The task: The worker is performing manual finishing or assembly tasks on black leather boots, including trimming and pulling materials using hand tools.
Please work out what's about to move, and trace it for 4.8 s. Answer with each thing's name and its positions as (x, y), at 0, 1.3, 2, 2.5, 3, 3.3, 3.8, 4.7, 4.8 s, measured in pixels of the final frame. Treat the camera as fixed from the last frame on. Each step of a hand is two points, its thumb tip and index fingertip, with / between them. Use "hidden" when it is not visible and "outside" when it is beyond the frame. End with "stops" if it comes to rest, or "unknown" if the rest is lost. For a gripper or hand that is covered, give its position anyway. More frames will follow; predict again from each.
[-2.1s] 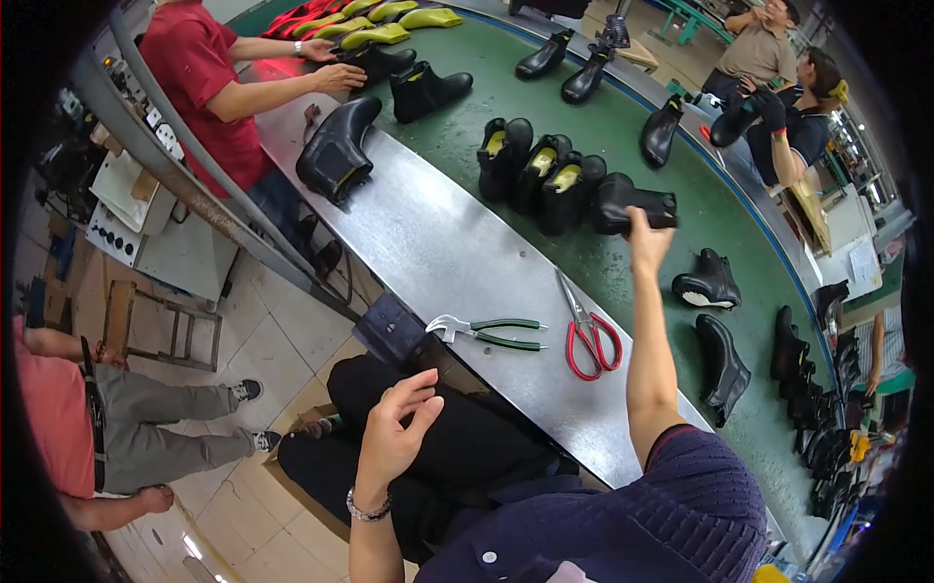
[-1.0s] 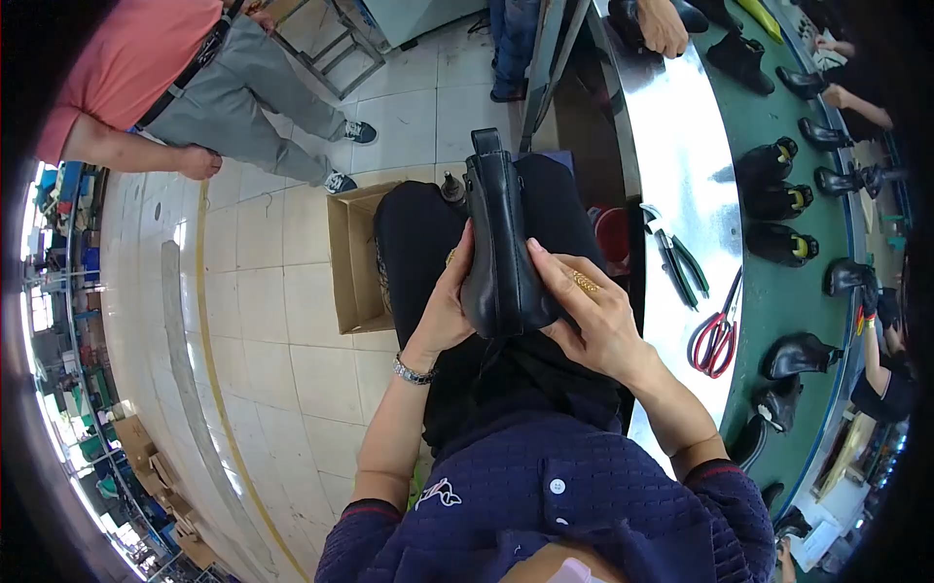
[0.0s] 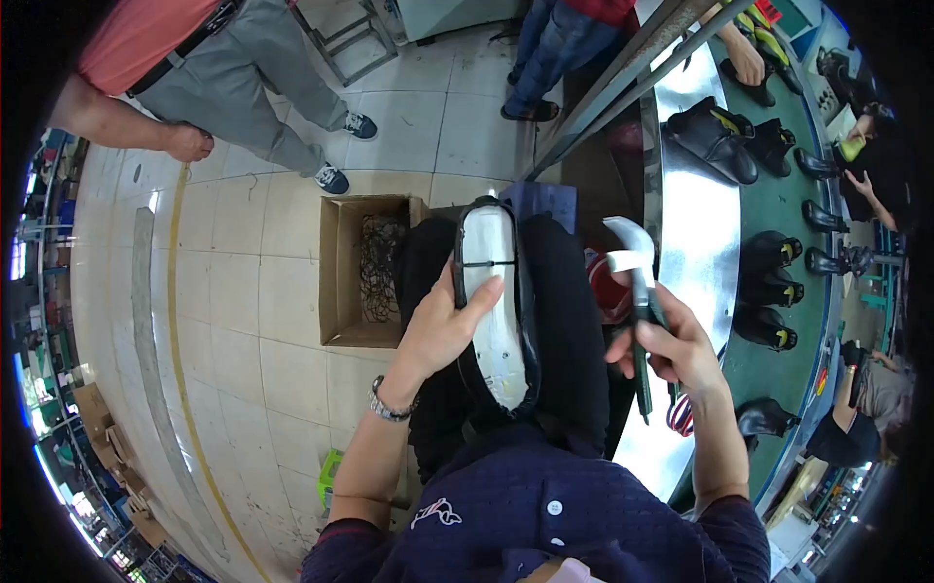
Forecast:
black leather ankle boot: (496, 306) (501, 307) (475, 296) (491, 290) (498, 282) (499, 292) (474, 282) (556, 207) (547, 206)
green-handled lasting pliers: (642, 299) (530, 229) (687, 304) (683, 309) (683, 309) (683, 309) (683, 309) (696, 300) (677, 278)
red-handled scissors: (682, 412) (682, 412) (682, 412) (691, 392) (552, 364) (665, 371) (695, 418) (688, 424) (688, 424)
left hand: (499, 280)/(478, 255) (477, 211)/(481, 190) (466, 254)/(459, 240) (470, 249)/(464, 238) (474, 252)/(469, 245) (448, 266)/(448, 257) (344, 324)/(334, 299) (590, 172)/(571, 165) (585, 154)/(564, 153)
right hand: (638, 334)/(622, 277) (545, 251)/(513, 172) (675, 327)/(698, 310) (675, 412)/(673, 397) (558, 348)/(533, 396) (639, 383)/(648, 381) (699, 425)/(708, 421) (692, 296)/(683, 282) (678, 284)/(672, 251)

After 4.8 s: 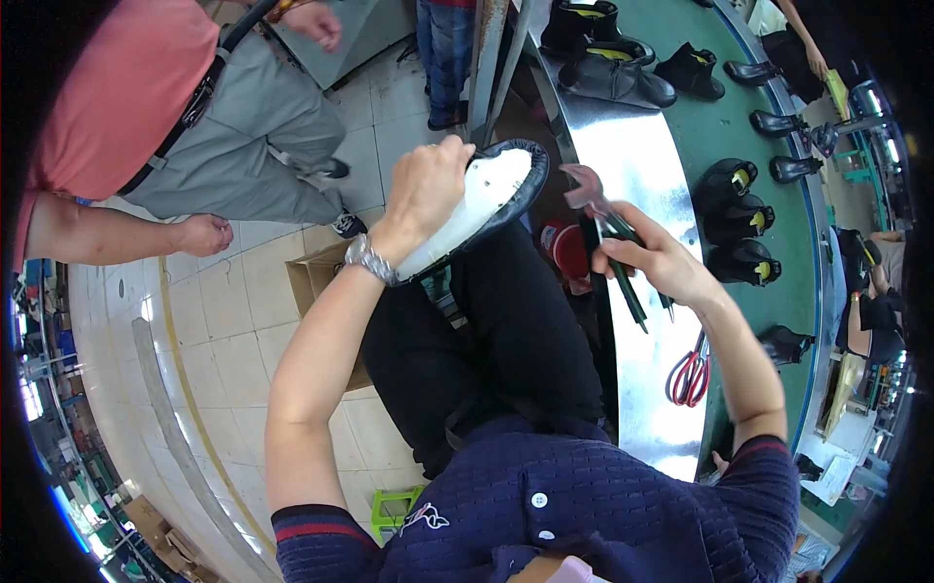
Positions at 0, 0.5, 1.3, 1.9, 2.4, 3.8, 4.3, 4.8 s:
black leather ankle boot: (470, 208) (482, 215) (479, 201) (472, 208) (468, 204) (462, 263) (417, 324) (436, 312)
green-handled lasting pliers: (609, 236) (524, 212) (530, 134) (528, 172) (501, 192) (529, 183) (439, 330) (458, 346)
left hand: (472, 151)/(456, 157) (485, 247)/(455, 175) (494, 236)/(470, 186) (489, 229)/(474, 187) (492, 230)/(470, 193) (436, 296)/(349, 224) (387, 339)/(384, 325) (391, 300)/(406, 266)
right hand: (608, 243)/(597, 210) (534, 243)/(517, 187) (534, 182)/(512, 126) (537, 191)/(517, 135) (517, 215)/(493, 153) (531, 227)/(518, 174) (465, 359)/(427, 309) (486, 368)/(436, 322)

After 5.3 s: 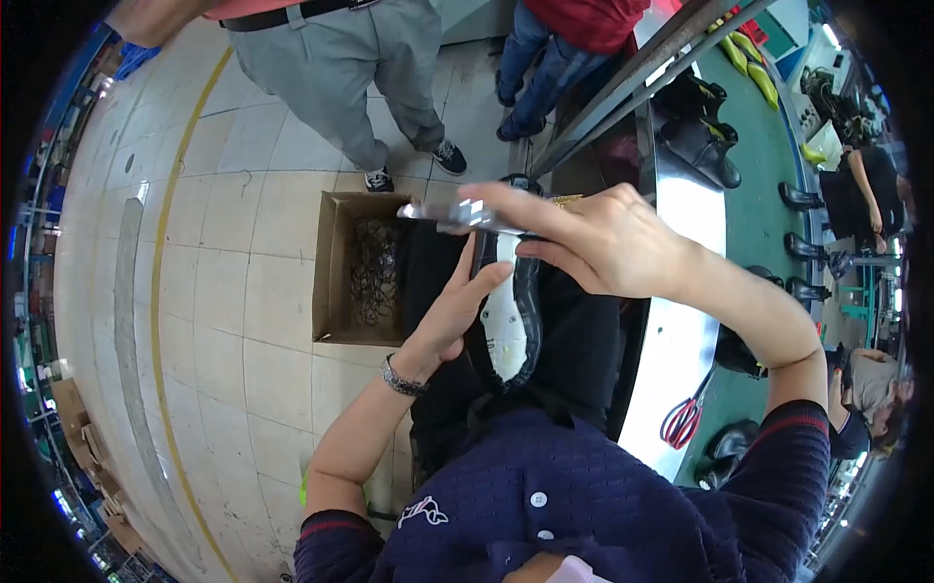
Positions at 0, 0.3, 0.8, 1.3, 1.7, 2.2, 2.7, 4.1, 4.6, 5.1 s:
black leather ankle boot: (505, 289) (503, 297) (507, 288) (505, 276) (498, 268) (514, 281) (534, 359) (631, 317) (597, 343) (605, 330)
green-handled lasting pliers: (504, 223) (504, 266) (514, 294) (502, 327) (491, 315) (666, 299) (588, 405) (687, 358) stops
left hand: (508, 265)/(487, 229) (510, 284)/(493, 245) (502, 302)/(478, 262) (514, 353)/(517, 330) (507, 354)/(508, 306) (535, 347)/(500, 252) (538, 383)/(531, 293) (671, 444)/(665, 395) (641, 332)/(640, 277) (667, 270)/(651, 261)
right hand: (534, 251)/(486, 193) (535, 286)/(491, 227) (538, 317)/(491, 255) (553, 338)/(477, 306) (543, 325)/(482, 263) (676, 282)/(642, 278) (580, 393)/(570, 416) (669, 337)/(634, 316) (662, 337)/(576, 322) (658, 320)/(595, 308)

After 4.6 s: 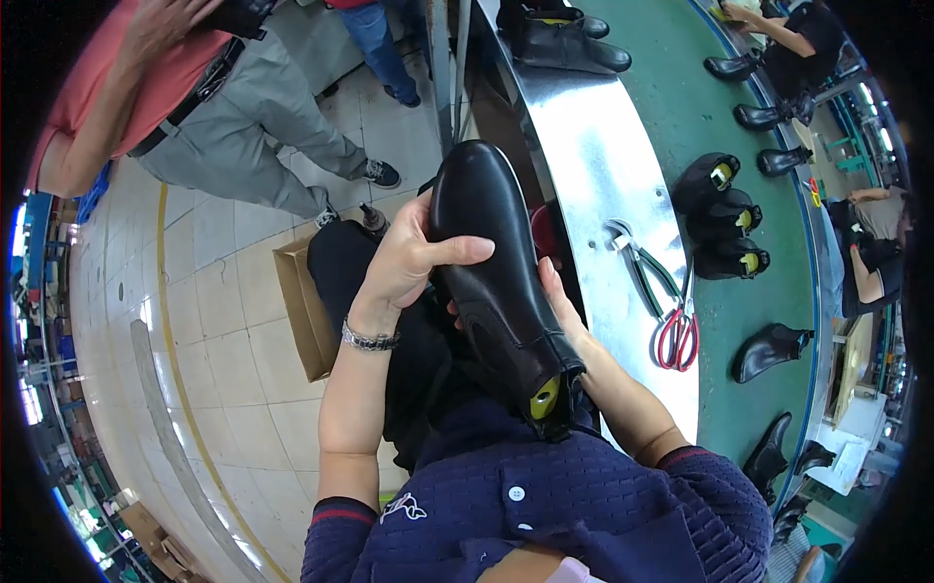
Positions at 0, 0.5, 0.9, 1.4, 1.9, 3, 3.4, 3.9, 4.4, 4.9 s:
black leather ankle boot: (499, 284) (517, 269) (696, 328) (748, 439) stops
black leather ankle boot: (730, 259) (730, 259) (730, 259) (730, 259) (730, 259) (740, 270) (714, 151) (752, 163) (465, 211) (443, 263)
black leather ankle boot: (724, 219) (724, 219) (724, 219) (724, 219) (724, 219) (724, 219) (697, 124) (694, 115) stops
black leather ankle boot: (705, 182) (705, 182) (705, 182) (705, 182) (705, 182) (705, 182) (677, 89) stops
left hand: (489, 249)/(484, 195) (517, 174)/(511, 175) (551, 179)/(552, 172) (568, 217)/(573, 214) (560, 253)/(565, 241) (598, 206)/(586, 180) (591, 176)/(580, 153) (639, 160)/(679, 105) (466, 277)/(431, 194) (459, 334)/(415, 247)
right hand: (557, 248)/(466, 272) (558, 233)/(495, 251) (744, 322)/(688, 289) (789, 404)/(793, 400) (733, 287)/(751, 290) (711, 270)/(749, 292) (685, 151)/(733, 172) (750, 199)/(749, 184) (496, 292)/(505, 181) (473, 337)/(463, 243)

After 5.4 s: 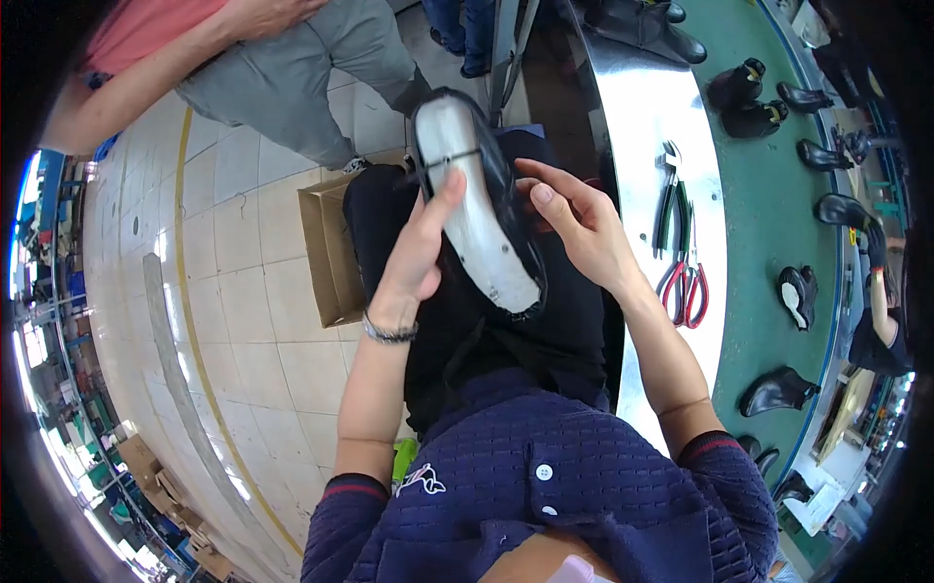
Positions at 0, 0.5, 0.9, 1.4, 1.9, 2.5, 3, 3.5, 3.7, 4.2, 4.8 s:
black leather ankle boot: (479, 204) (497, 202) (494, 191) (514, 157) (523, 166) (543, 131) (548, 160) (565, 153) (526, 205) (551, 274) (487, 237)
left hand: (459, 179)/(468, 170) (488, 144)/(500, 160) (482, 131)/(500, 152) (518, 123)/(503, 98) (523, 212)/(499, 132) (516, 162)/(478, 118) (519, 166)/(488, 136) (450, 161)/(478, 158) (478, 203)/(503, 199) (566, 297)/(536, 250) (509, 243)/(521, 223)
right hand: (531, 197)/(526, 163) (510, 175)/(527, 154) (527, 165)/(519, 153) (524, 165)/(558, 115) (546, 224)/(574, 145) (566, 169)/(592, 108) (577, 173)/(592, 119) (573, 202)/(611, 143) (566, 285)/(563, 208) (584, 302)/(635, 300) (526, 273)/(545, 242)

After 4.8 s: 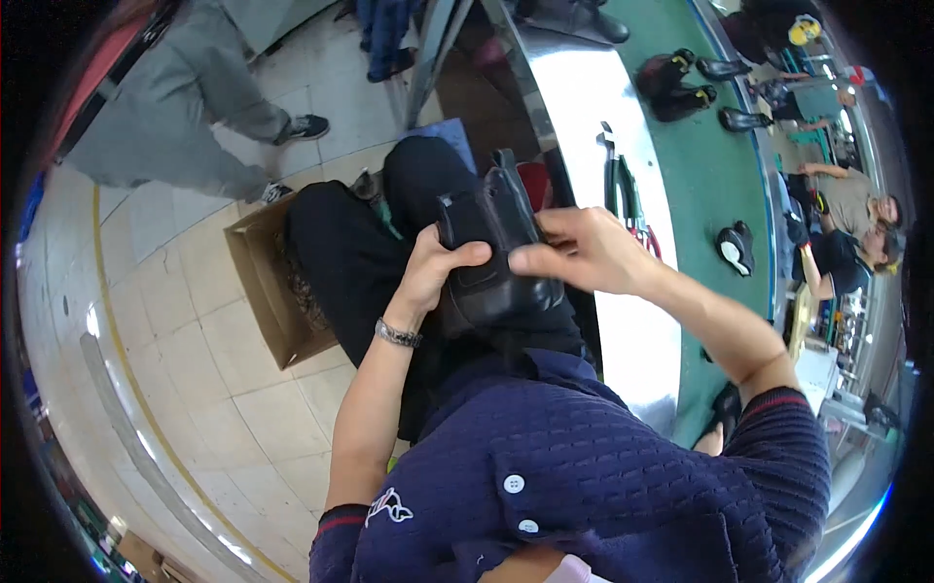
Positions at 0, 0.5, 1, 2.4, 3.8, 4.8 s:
green-handled lasting pliers: (614, 175) (614, 175) (614, 175) (614, 175) (532, 150) (411, 140)
black leather ankle boot: (496, 251) (454, 282) (468, 293) (386, 258) (402, 225) (405, 241)
left hand: (490, 248)/(490, 223) (472, 356)/(436, 275) (484, 352)/(454, 302) (295, 185)/(308, 194) (356, 162)/(352, 132) (364, 163)/(360, 145)
right hand: (527, 278)/(530, 241) (505, 358)/(485, 275) (482, 321)/(452, 293) (406, 335)/(400, 215) (539, 156)/(516, 119) (447, 177)/(389, 96)

